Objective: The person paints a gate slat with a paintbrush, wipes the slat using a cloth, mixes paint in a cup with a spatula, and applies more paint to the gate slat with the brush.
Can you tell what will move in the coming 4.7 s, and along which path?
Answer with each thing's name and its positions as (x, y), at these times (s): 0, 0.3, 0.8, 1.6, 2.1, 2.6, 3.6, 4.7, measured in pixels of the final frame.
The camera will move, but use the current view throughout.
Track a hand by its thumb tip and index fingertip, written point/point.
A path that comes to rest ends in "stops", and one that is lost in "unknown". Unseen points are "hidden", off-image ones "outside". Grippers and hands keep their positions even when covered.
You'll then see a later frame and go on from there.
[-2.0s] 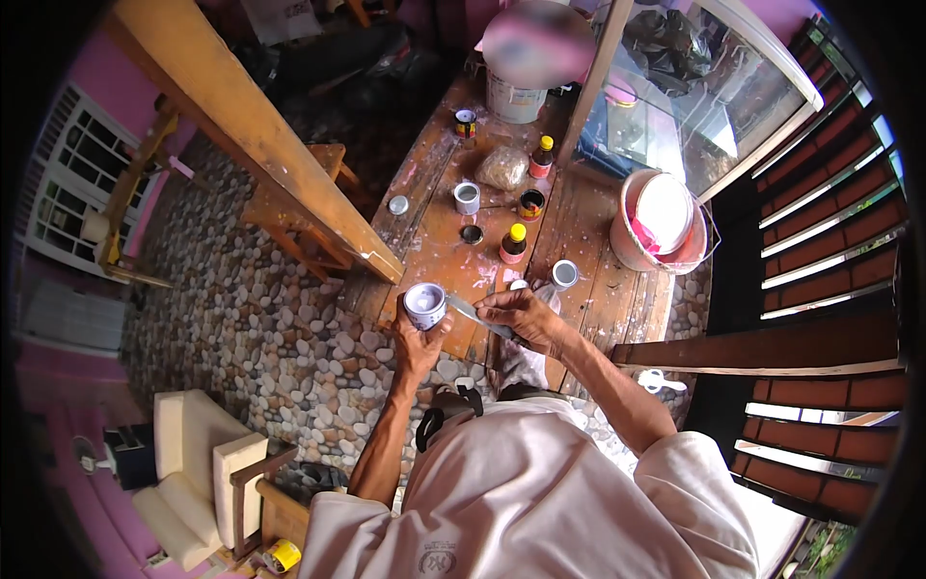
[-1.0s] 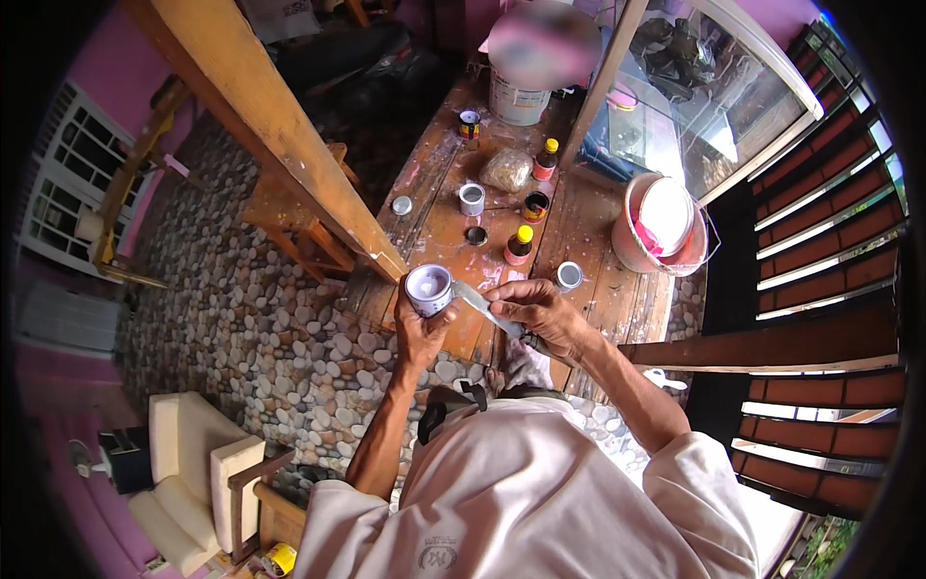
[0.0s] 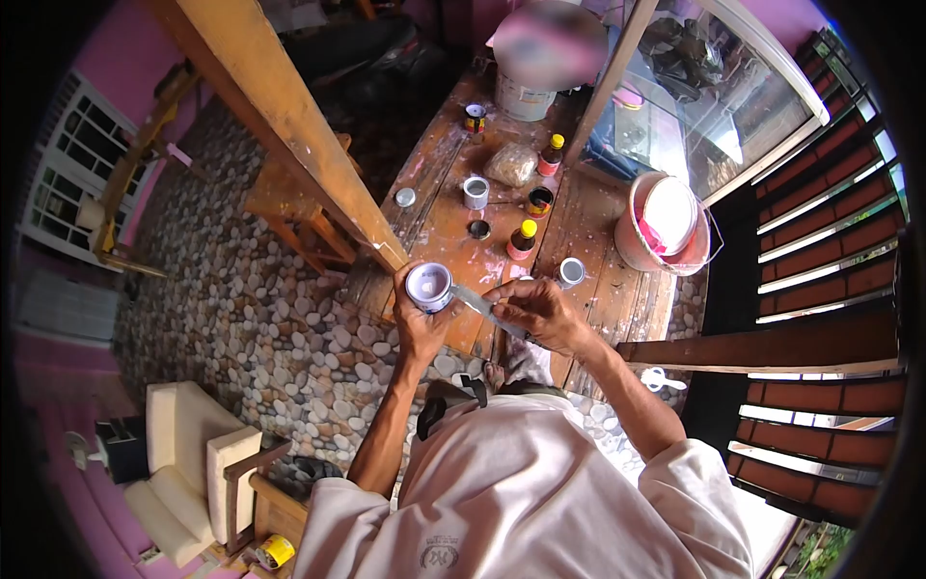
small lavender paint can: (430, 291) (432, 291) (425, 288) (436, 291) (425, 316) stops
round paint can lid: (428, 282) (430, 282) (425, 279) (435, 286) (425, 311) stops
metal knife: (492, 313) (491, 309) (483, 313) (488, 303) (460, 334) (451, 344) (448, 346) (446, 352)
left hand: (464, 298)/(427, 268) (457, 303)/(428, 268) (460, 296)/(424, 271) (460, 302)/(432, 276) (439, 326)/(421, 300) (434, 329)/(421, 302) (434, 334)/(419, 310) (440, 333)/(424, 305)
right hand: (494, 312)/(484, 304) (497, 309)/(485, 302) (482, 313)/(474, 305) (494, 305)/(482, 299) (463, 334)/(462, 334) (451, 341)/(449, 346) (452, 346)/(453, 352) (450, 350)/(450, 357)

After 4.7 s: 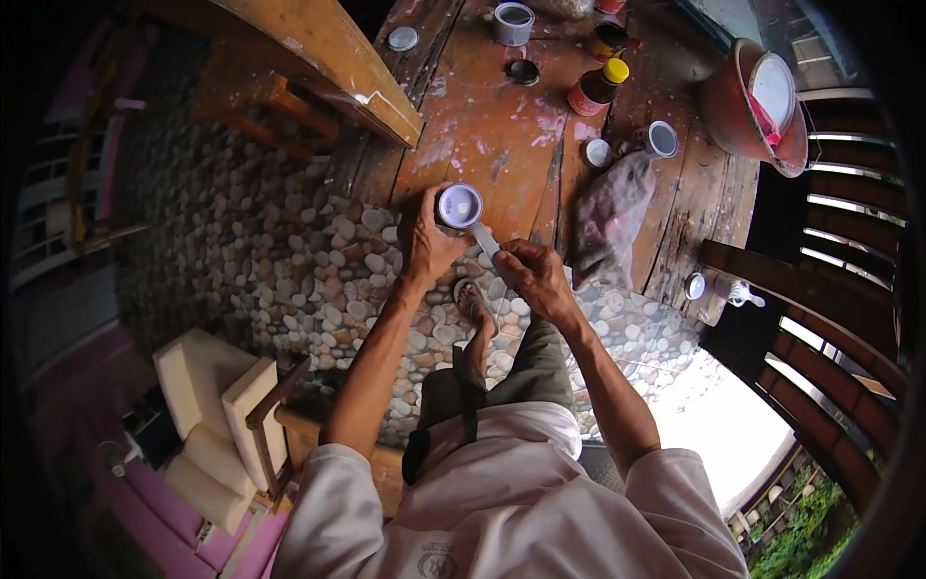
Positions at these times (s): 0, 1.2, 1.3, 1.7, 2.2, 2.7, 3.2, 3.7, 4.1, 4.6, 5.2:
small lavender paint can: (457, 211) (460, 205) (460, 205) (460, 206) (461, 205) (463, 201) (464, 198) (465, 198) (464, 195) (464, 194) (453, 197)
round paint can lid: (459, 204) (461, 198) (461, 198) (463, 198) (463, 199) (465, 194) (465, 192) (467, 190) (466, 187) (467, 186) (455, 192)
metal knife: (495, 256) (499, 248) (495, 248) (503, 249) (488, 250) (498, 247) (489, 243) (495, 241) (492, 237) (518, 157) (502, 138)
left hand: (482, 229)/(454, 187) (473, 222)/(454, 182) (473, 221)/(453, 183) (478, 220)/(451, 177) (469, 223)/(449, 185) (479, 222)/(456, 171) (470, 218)/(452, 177) (470, 220)/(459, 171) (470, 209)/(446, 179) (485, 209)/(442, 176) (474, 203)/(449, 177)
right hand: (502, 254)/(500, 262) (500, 248)/(498, 254) (499, 245)/(494, 254) (509, 248)/(507, 259) (491, 247)/(488, 258) (504, 248)/(501, 256) (493, 241)/(493, 248) (502, 244)/(502, 258) (495, 237)/(498, 249) (516, 162)/(523, 150) (456, 206)/(449, 175)

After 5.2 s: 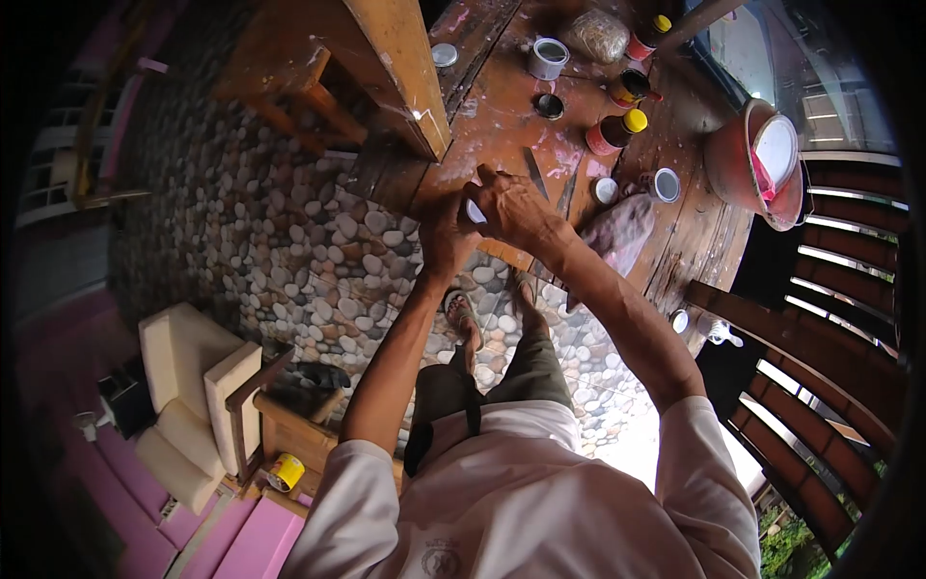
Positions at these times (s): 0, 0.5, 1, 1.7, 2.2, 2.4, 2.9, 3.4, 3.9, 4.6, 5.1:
small lavender paint can: (472, 214) (474, 212) (473, 214) (485, 209) (484, 214) (484, 213) (482, 213) (483, 212) (485, 211) (488, 224) (524, 262)
round paint can lid: (475, 210) (478, 207) (476, 209) (486, 201) (486, 207) (485, 207) (484, 205) (484, 206) (454, 191) stops
metal knife: (538, 179) (538, 179) (538, 179) (547, 200) (565, 254) (551, 234) (529, 239) (518, 239) (561, 219) (554, 207) (554, 207)
left hand: (489, 223)/(470, 196) (486, 221)/(470, 197) (482, 219)/(471, 201) (505, 229)/(470, 180) (505, 227)/(476, 196) (503, 229)/(474, 198) (503, 231)/(458, 195) (504, 231)/(463, 197) (496, 228)/(464, 195) (504, 242)/(477, 207) (539, 279)/(519, 246)
right hand: (475, 223)/(472, 194) (482, 227)/(471, 192) (478, 231)/(470, 190) (554, 228)/(561, 219) (551, 256)/(564, 247) (553, 254)/(545, 258) (528, 258)/(518, 268) (513, 257)/(501, 272) (558, 237)/(544, 246) (560, 315)/(575, 303) (697, 357)/(718, 356)

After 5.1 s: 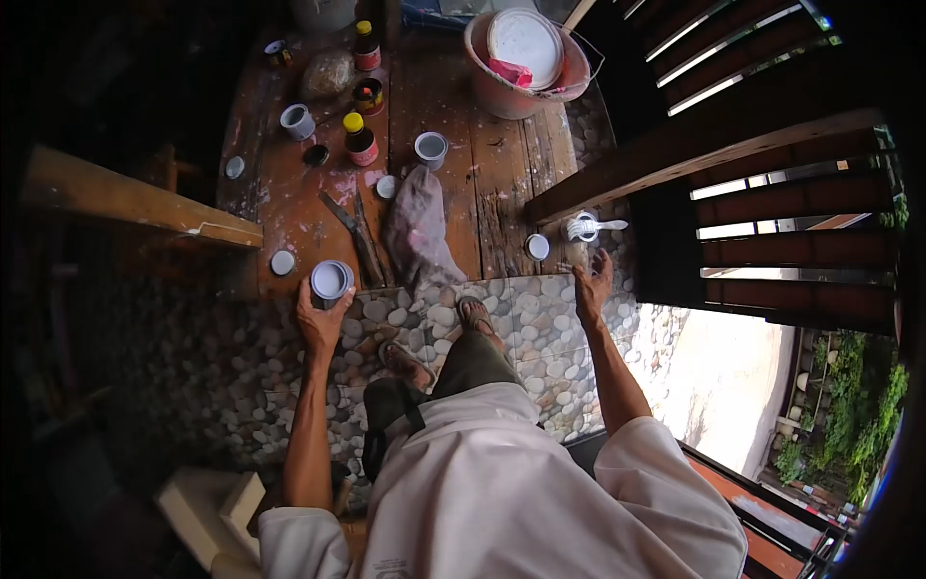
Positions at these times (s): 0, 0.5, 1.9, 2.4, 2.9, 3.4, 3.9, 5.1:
small lavender paint can: (331, 282) (417, 302) (582, 302) (581, 264) (578, 262) (581, 254) (584, 247) (575, 262)
paintbrush with white-coated bristles: (599, 226) (596, 225) (649, 222) (633, 178) (622, 169) (623, 173) (622, 176) (624, 194)
left hand: (350, 288)/(322, 273) (449, 308)/(409, 296) (607, 307)/(581, 301) (607, 259)/(580, 259) (602, 257)/(574, 256) (601, 258)/(578, 245) (604, 253)/(583, 236) (597, 253)/(575, 256)
right hand: (575, 265)/(600, 250) (612, 233)/(606, 213) (658, 238)/(656, 227) (645, 189)/(641, 181) (635, 179)/(632, 172) (636, 180)/(633, 175) (635, 185)/(631, 179) (640, 196)/(634, 188)

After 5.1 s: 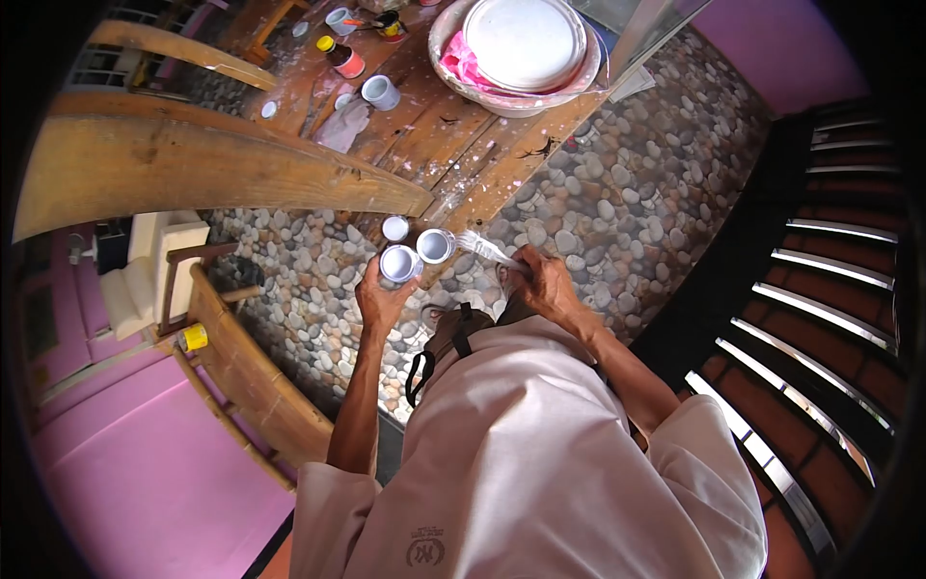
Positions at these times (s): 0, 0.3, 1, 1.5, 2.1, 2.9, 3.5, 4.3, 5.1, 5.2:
small lavender paint can: (399, 266) (394, 269) (363, 247) (314, 182) (278, 136) (279, 115) stops
round paint can lid: (269, 109) (269, 109) (269, 109) (269, 109) (269, 109) (269, 109) (271, 110) (261, 133) (247, 126) (251, 115)
paintbrush with white-coated bristles: (501, 256) (442, 262) (466, 251) (509, 292) (488, 278) (452, 302) (445, 306) (452, 303) stops
left hand: (416, 277)/(391, 257) (411, 279)/(386, 258) (383, 257)/(359, 240) (329, 194)/(304, 184) (287, 141)/(259, 133) (274, 135)/(246, 126) (274, 118)/(262, 107) (267, 139)/(257, 131) (242, 133)/(241, 133) (244, 126)/(241, 124)
right hand: (516, 275)/(518, 260) (461, 276)/(459, 261) (479, 276)/(484, 264) (502, 317)/(507, 321) (475, 293)/(485, 301) (435, 314)/(441, 325) (429, 318)/(436, 326) (437, 314)/(443, 322) stops

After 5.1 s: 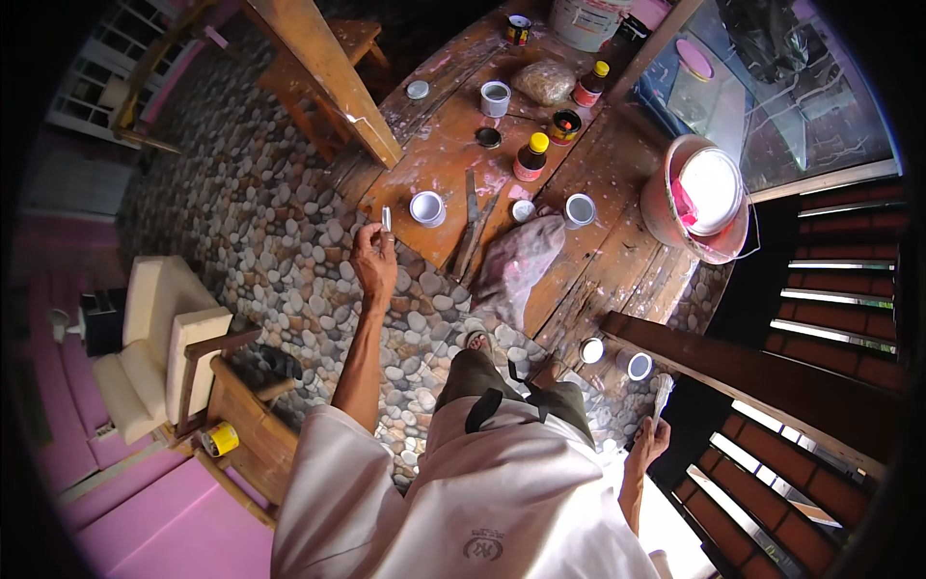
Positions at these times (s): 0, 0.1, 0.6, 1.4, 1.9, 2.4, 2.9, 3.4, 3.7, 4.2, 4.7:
round paint can lid: (386, 220) (405, 208) (426, 204) stops
paintbrush with white-coated bristles: (658, 407) (659, 406) (658, 409) (657, 411) (659, 422) (674, 415) (690, 387) (698, 397) (702, 391) (720, 392) (692, 413)
small open can of gray paint: (637, 366) (637, 366) (637, 366) (637, 366) (637, 366) (637, 366) (637, 366) (635, 367) (638, 366) (673, 383) (662, 400)
left hand: (386, 231)/(380, 229) (399, 224)/(393, 219) (428, 227)/(427, 219) (434, 235)/(431, 215) (487, 289)/(473, 260) (505, 297)/(499, 298) (570, 369)/(561, 363) (639, 381)/(617, 354) (642, 375)/(620, 358) (671, 390)/(659, 378) (663, 406)/(649, 394)
right hand: (650, 417)/(650, 421) (650, 417)/(650, 421) (649, 420)/(648, 425) (649, 423)/(648, 428) (650, 429)/(650, 433) (666, 424)/(664, 428) (689, 402)/(690, 396) (703, 414)/(703, 402) (705, 406)/(704, 393) (725, 400)/(716, 387) (694, 421)/(689, 410)

